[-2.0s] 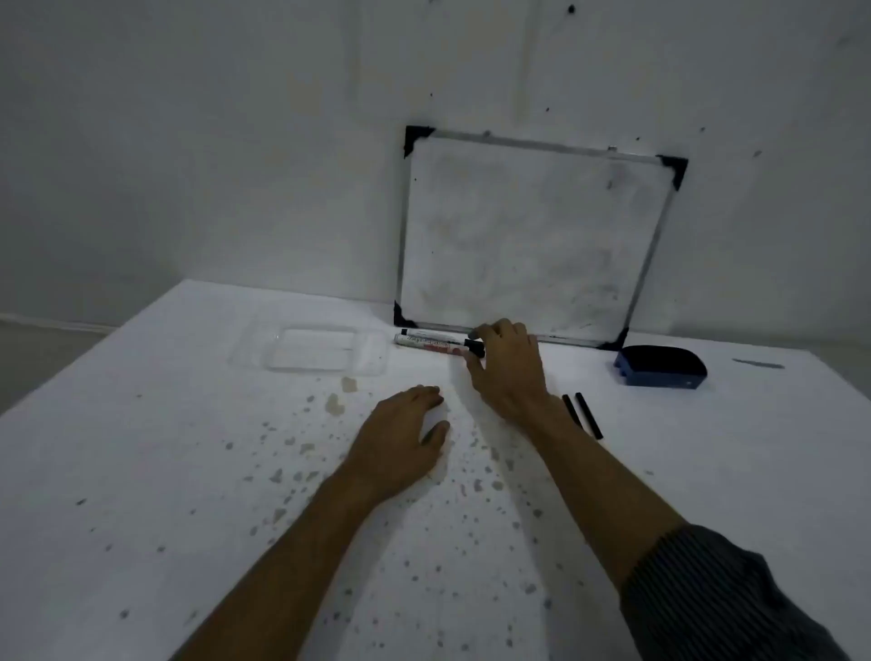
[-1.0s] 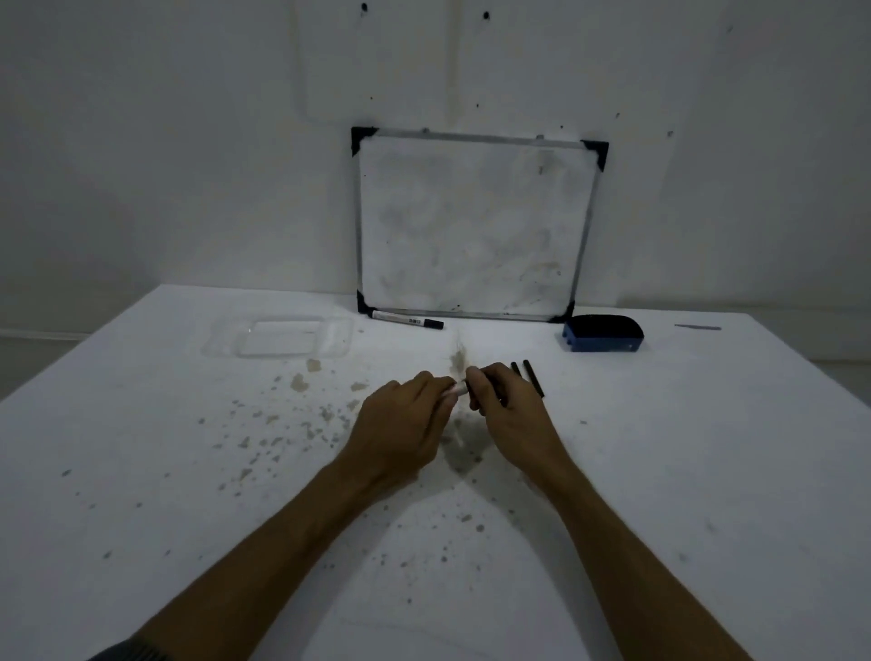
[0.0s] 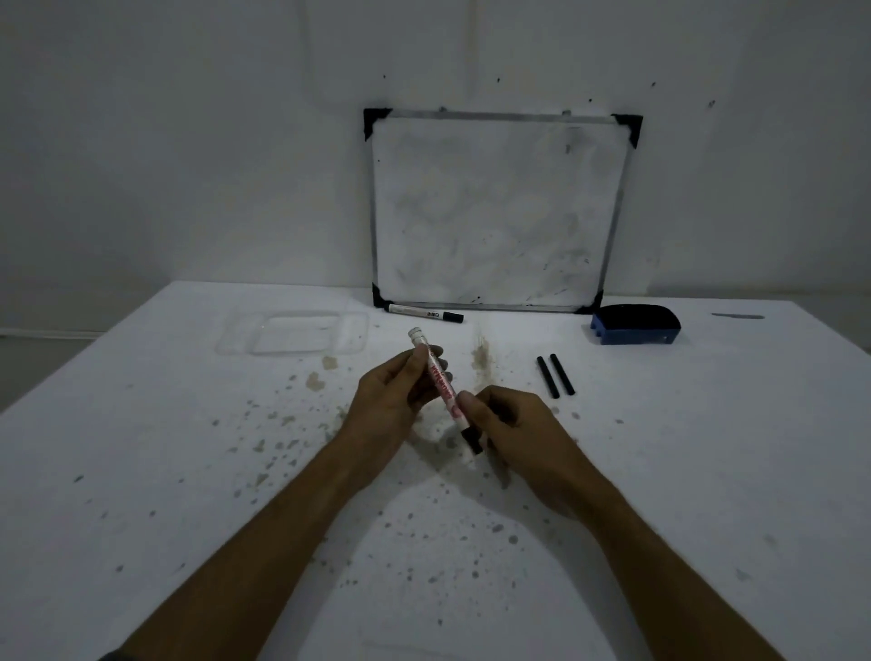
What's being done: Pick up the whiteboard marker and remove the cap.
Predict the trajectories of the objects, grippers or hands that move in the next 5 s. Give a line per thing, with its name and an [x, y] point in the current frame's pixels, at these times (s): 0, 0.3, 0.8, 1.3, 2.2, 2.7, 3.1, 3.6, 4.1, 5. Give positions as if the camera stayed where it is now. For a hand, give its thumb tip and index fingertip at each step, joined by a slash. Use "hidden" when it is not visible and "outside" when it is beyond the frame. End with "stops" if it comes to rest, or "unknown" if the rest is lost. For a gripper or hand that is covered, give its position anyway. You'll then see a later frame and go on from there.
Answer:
white marker with red label and black cap: [445, 390] [441, 418] [523, 430] [527, 456] [511, 453] [502, 419] [512, 411] [490, 389] [518, 364] [498, 373]
small white and black marker end plug: hidden hidden hidden hidden hidden [448, 393] [413, 390] hidden hidden hidden
left hand: [422, 347]/[446, 352] [462, 370]/[485, 380] [458, 373]/[466, 364] [475, 395]/[467, 425] [465, 391]/[459, 427] [445, 378]/[441, 407] [413, 388]/[402, 385] [451, 370]/[453, 373] [448, 346]/[489, 374] [457, 368]/[501, 373]
right hand: [466, 388]/[466, 424] [492, 370]/[483, 368] [493, 371]/[466, 382] [485, 400]/[487, 447] [475, 401]/[470, 448] [466, 405]/[466, 404] [480, 407]/[479, 387] [476, 397]/[497, 362] [518, 358]/[502, 367] [477, 380]/[478, 377]

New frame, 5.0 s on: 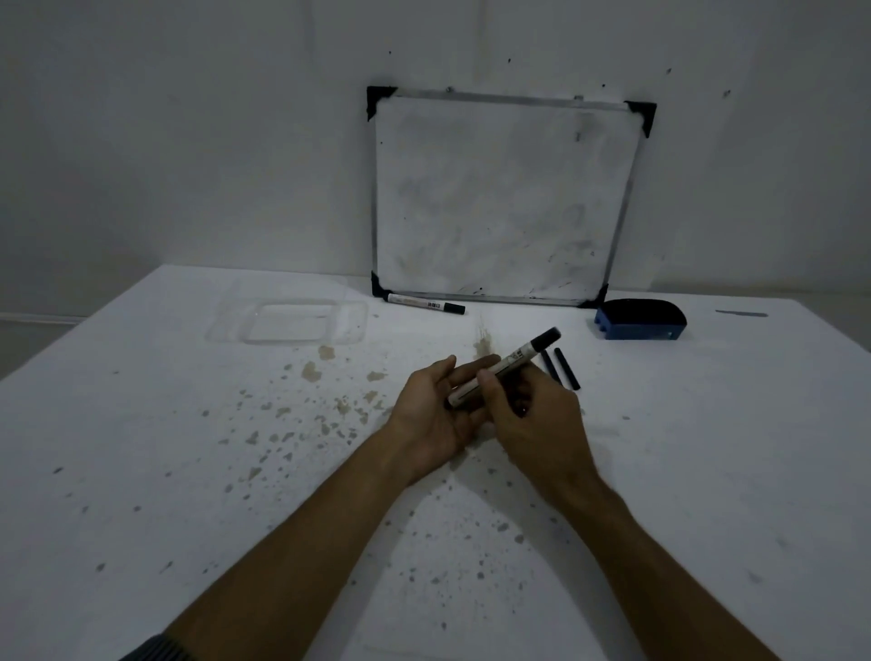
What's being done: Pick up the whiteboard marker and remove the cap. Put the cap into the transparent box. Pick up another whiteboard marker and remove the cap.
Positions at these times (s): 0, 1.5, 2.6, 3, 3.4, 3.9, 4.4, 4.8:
white marker with red label and black cap: [504, 367] [476, 399] [489, 412] [489, 412] [489, 413] [512, 391] [493, 392] [491, 387]
dark ink cartridge: hidden [348, 378] [306, 308] [302, 321] [298, 334] stops
left hand: [462, 360]/[508, 366] [344, 377]/[350, 373] [306, 300]/[305, 295] [353, 317]/[360, 309] [465, 402]/[468, 372] [503, 401]/[502, 379] [510, 387]/[512, 371] [506, 382]/[508, 367]
right hand: [484, 373]/[484, 370] [471, 393]/[476, 387] [348, 367]/[364, 351] [396, 353]/[384, 338] [493, 428]/[513, 402] [532, 387]/[524, 384] [554, 372]/[574, 371] [558, 369]/[565, 367]

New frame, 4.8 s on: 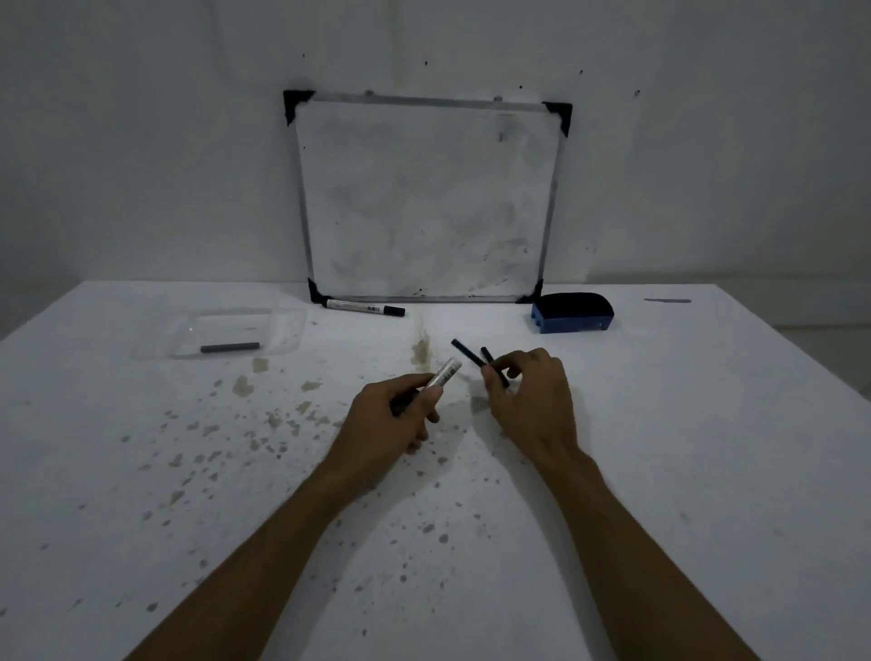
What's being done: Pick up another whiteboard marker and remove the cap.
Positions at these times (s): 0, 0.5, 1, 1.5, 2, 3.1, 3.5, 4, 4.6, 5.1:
white marker with red label and black cap: [426, 388] [410, 399] [423, 402] [359, 357] [309, 376] [408, 385] [409, 384] [405, 384] [403, 385] [419, 349]
small white and black marker end plug: [367, 410] [367, 410] [367, 410] [367, 410] [361, 402] [447, 352] [448, 355] [439, 351] [431, 358] hidden
left hand: [433, 385]/[438, 369] [420, 380]/[434, 357] [432, 390]/[445, 367] [362, 347]/[375, 327] [306, 370]/[313, 348] [407, 376]/[426, 358] [406, 374]/[424, 358] [406, 376]/[421, 357] [402, 374]/[421, 363] [410, 323]/[428, 333]
right hand: [488, 368]/[496, 365] [496, 349]/[480, 348] [479, 359]/[476, 333] [430, 393]/[419, 377] [354, 400]/[356, 402] [452, 344]/[434, 347] [455, 349]/[440, 346] [445, 349]/[436, 339] [437, 351]/[428, 342] [416, 373]/[431, 366]

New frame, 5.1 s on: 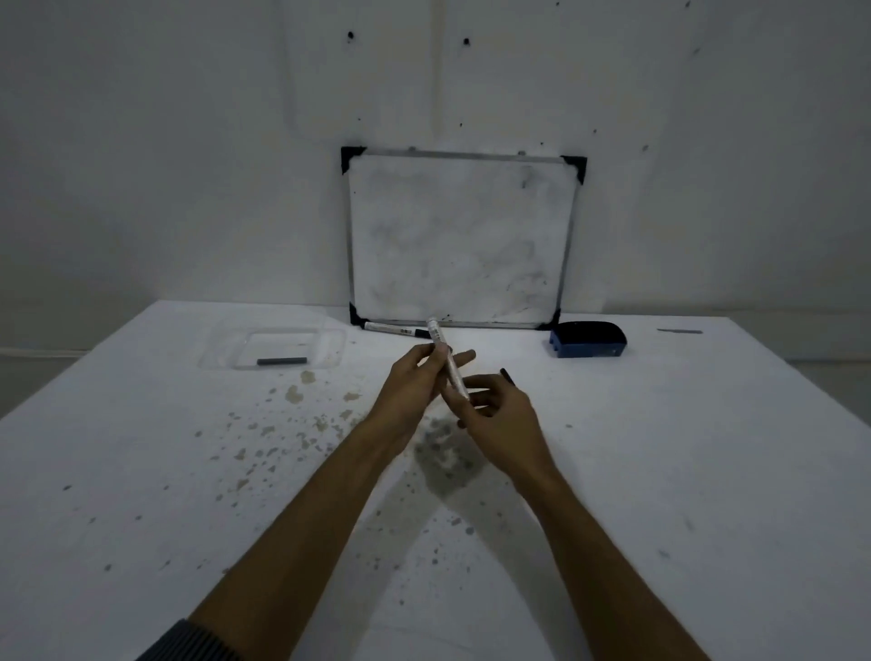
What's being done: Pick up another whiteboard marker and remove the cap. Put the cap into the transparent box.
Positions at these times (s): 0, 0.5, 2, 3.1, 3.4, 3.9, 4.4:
white marker with red label and black cap: [450, 365] [535, 361] [550, 373] stops
slim white marker with black cap: [397, 328] [397, 328] [395, 333] [421, 409] [416, 417] [420, 420] [362, 391]
small black marker end cap: hidden hidden hidden [447, 409] [449, 405] [452, 399] [456, 393]
left hand: [444, 342]/[458, 351] [486, 374]/[478, 368] [400, 396]/[389, 369] [435, 410]/[436, 392] [433, 404]/[440, 414] [434, 415]/[439, 400] [373, 370]/[390, 383]
right hand: [449, 384]/[461, 380] [542, 373]/[550, 378] [412, 340]/[423, 337] [445, 375]/[450, 421] [453, 375]/[454, 425] [450, 372]/[452, 424] [457, 374]/[466, 404]

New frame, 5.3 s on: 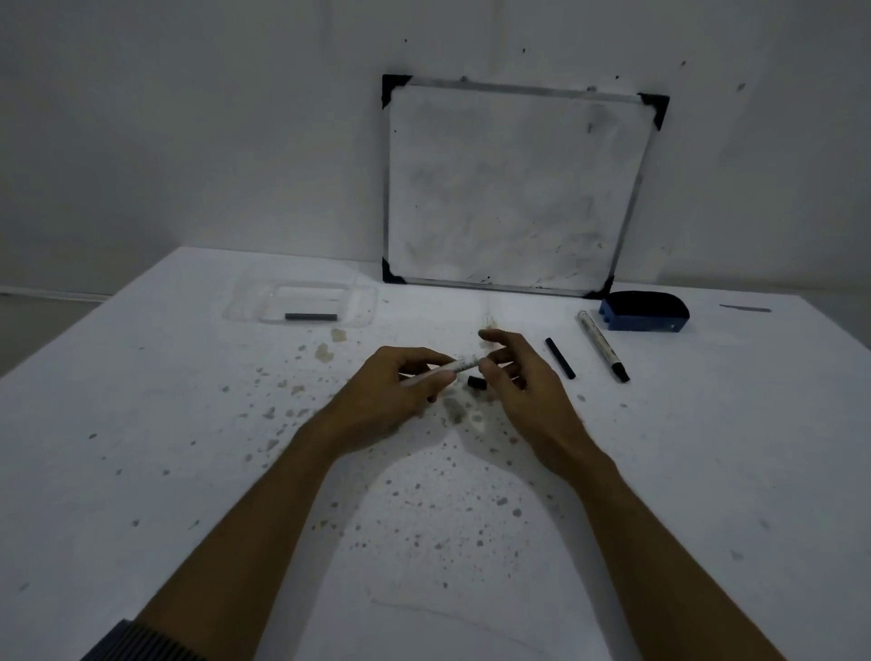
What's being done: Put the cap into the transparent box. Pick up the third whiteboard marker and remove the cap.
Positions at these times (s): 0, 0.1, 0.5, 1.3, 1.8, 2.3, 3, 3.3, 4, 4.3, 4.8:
slim white marker with black cap: [438, 371] [435, 376] [453, 346] [472, 350] [442, 332] [399, 327] [425, 373] [416, 376] stops
dark ink cartridge: hidden hidden hidden hidden [513, 360] [485, 364] [485, 359] [435, 366] [300, 284] [312, 306] [311, 312]
left hand: [453, 362]/[462, 355] [460, 370]/[469, 359] [455, 338]/[453, 323] [490, 341]/[495, 358] [460, 323]/[471, 342] [401, 313]/[403, 362] [433, 373]/[433, 355] [382, 353]/[378, 341] [286, 349]/[235, 327] [287, 347]/[236, 325] [337, 361]/[320, 354]
right hand: [481, 358]/[480, 335] [474, 364]/[468, 347] [493, 338]/[482, 338] [526, 338]/[491, 338] [516, 331]/[482, 346] [500, 365]/[490, 355] [497, 359]/[495, 348] [447, 371]/[443, 358] [309, 285]/[317, 278] [318, 303]/[330, 293] [394, 311]/[391, 311]

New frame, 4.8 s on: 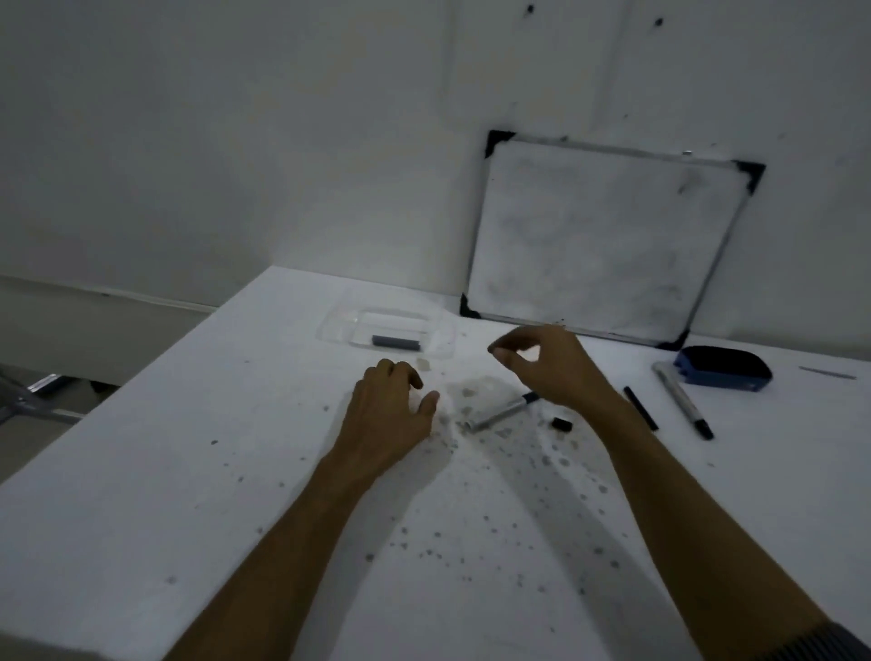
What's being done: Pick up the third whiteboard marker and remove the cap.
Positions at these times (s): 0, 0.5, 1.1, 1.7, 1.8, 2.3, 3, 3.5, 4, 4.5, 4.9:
slim white marker with black cap: [502, 412] [502, 394] [561, 405] [555, 415] [556, 414] [562, 414] [561, 412] [541, 391] [558, 419] stops
black ink cartridge: [641, 408] [641, 408] [641, 408] [644, 410] [635, 402] [625, 400] [617, 393] hidden hidden hidden hidden
small black marker end cap: [561, 424] [561, 424] [561, 424] [561, 424] [561, 424] [561, 424] [561, 424] [561, 423] [605, 397] [600, 404] [597, 407]
left hand: [435, 393]/[417, 385] [500, 419]/[465, 385] [553, 370]/[576, 385] [574, 397]/[586, 413] [573, 396]/[589, 409] [589, 409]/[591, 402] [586, 406]/[591, 402] [551, 373]/[565, 388] [588, 416]/[585, 408] [584, 415]/[582, 406] [576, 410]/[586, 422]
right hand: [495, 352]/[489, 350] [510, 388]/[503, 387] [612, 398]/[591, 397] [648, 416]/[657, 417] [646, 409]/[648, 408] [647, 390]/[619, 394] [629, 390]/[634, 379] [568, 430]/[566, 407] [628, 393]/[614, 383] [613, 403]/[605, 392] [612, 407]/[602, 395]

